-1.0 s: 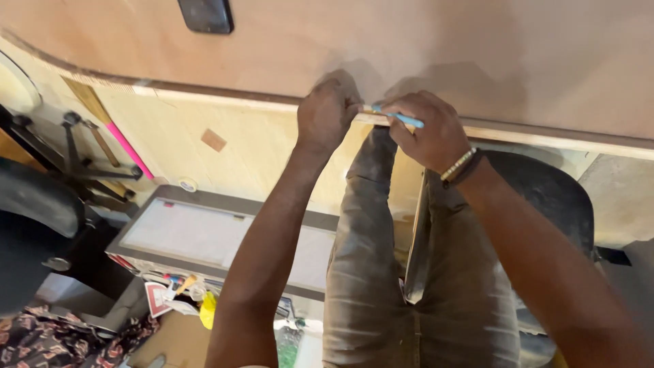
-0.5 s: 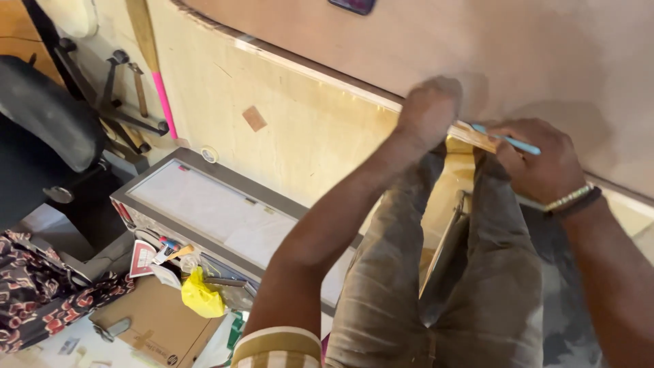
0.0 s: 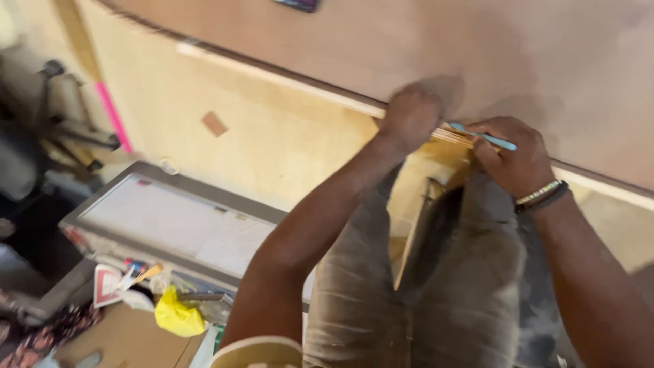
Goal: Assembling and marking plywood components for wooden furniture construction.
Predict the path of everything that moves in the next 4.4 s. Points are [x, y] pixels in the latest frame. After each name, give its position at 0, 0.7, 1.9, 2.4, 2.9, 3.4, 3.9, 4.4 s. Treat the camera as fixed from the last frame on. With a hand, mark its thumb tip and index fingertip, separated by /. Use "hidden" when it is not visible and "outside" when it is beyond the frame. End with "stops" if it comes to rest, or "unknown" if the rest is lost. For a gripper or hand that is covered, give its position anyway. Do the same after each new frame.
light blue pen: [484, 137] [588, 174] outside outside outside outside outside outside
small wooden strip: [445, 127] [528, 155] hidden outside outside outside outside outside
left hand: [434, 120]/[430, 121] [517, 147]/[512, 147] [643, 187]/[639, 188] outside outside outside outside outside
right hand: [479, 141]/[473, 130] [582, 177]/[574, 164] outside outside outside outside outside outside

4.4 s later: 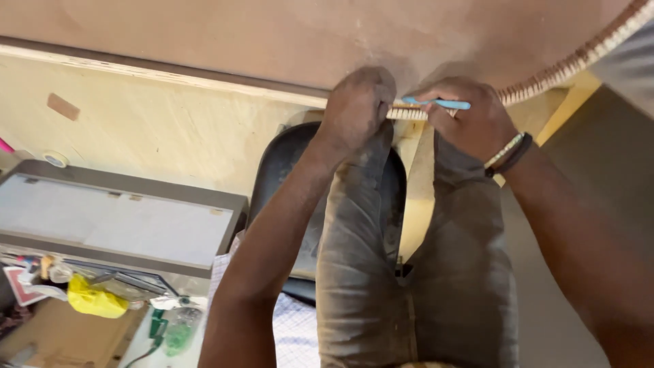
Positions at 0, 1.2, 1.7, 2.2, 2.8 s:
light blue pen: [437, 103] [469, 95] [463, 94] [451, 95] [435, 112]
small wooden strip: [399, 103] [420, 116] [413, 118] [413, 120] [400, 132]
left hand: [388, 104]/[385, 104] [412, 132]/[420, 111] [407, 127]/[413, 104] [407, 125]/[413, 103] [389, 131]/[395, 114]
right hand: [435, 107]/[428, 96] [458, 96]/[450, 88] [439, 95]/[444, 89] [431, 96]/[427, 89] [423, 124]/[414, 107]

